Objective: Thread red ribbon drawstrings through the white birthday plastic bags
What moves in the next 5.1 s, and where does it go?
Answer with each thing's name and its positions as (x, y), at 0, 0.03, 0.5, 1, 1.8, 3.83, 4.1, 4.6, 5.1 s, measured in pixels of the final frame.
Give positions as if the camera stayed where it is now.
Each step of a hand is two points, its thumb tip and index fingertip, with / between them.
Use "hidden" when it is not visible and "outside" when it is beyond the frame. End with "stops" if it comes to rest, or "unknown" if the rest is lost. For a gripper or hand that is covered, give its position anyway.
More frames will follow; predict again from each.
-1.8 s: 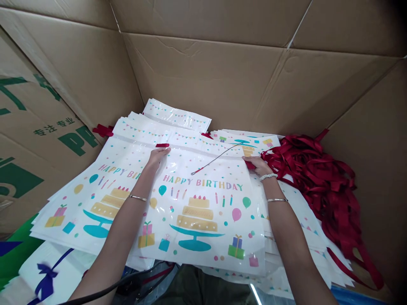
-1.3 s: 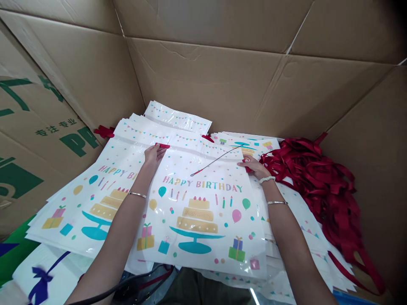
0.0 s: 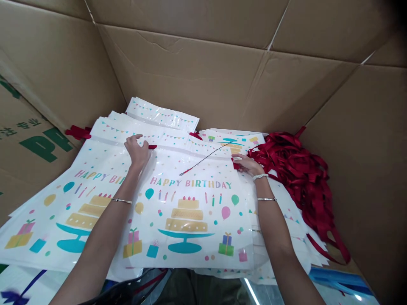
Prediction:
left hand: (149, 143)/(146, 138) (155, 143)/(153, 138) (228, 152)/(233, 154) (228, 156)/(233, 157) (228, 156)/(232, 156) (159, 143)/(158, 141) (148, 151)/(151, 155) (146, 147)/(146, 146) (144, 147)/(143, 146)
right hand: (232, 162)/(231, 157) (232, 162)/(231, 157) (232, 162)/(236, 160) (234, 167)/(240, 169) (233, 165)/(242, 167) (236, 158)/(235, 159) (229, 163)/(226, 158) stops

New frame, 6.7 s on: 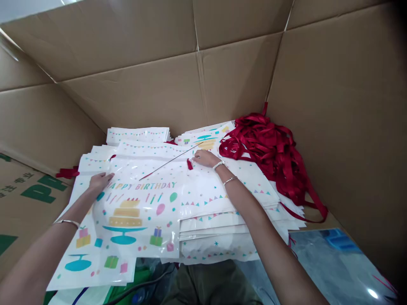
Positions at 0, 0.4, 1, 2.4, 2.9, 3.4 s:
white birthday bag with red drawstring: (137, 197) (132, 202) (133, 200) (134, 204) stops
thin metal threading wire: (173, 158) (166, 162) (176, 163) (177, 165) (181, 167) (208, 170)
left hand: (115, 173)/(106, 176) (128, 167)/(124, 167) (162, 179)/(164, 177) (163, 180)/(166, 177) (168, 181)/(171, 178) (130, 210)/(126, 202)
right hand: (192, 161)/(193, 156) (194, 159)/(194, 161) (177, 168)/(184, 170) unknown

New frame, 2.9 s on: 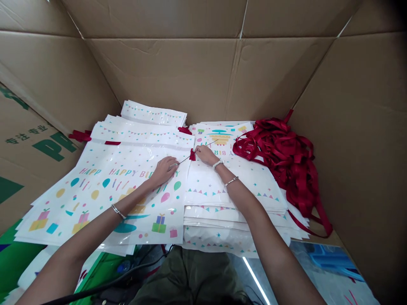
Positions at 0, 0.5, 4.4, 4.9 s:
white birthday bag with red drawstring: (141, 180) (140, 183) (114, 168) (115, 168)
thin metal threading wire: (192, 155) (218, 165) (211, 167) (211, 167)
stack of birthday bags with red drawstrings: (73, 191) (73, 191) (101, 172) (104, 173)
left hand: (178, 166)/(180, 164) (136, 186)/(131, 177) unknown
right hand: (198, 151)/(195, 154) (212, 151)/(210, 152) (152, 180)/(164, 167) (141, 186)/(146, 171)

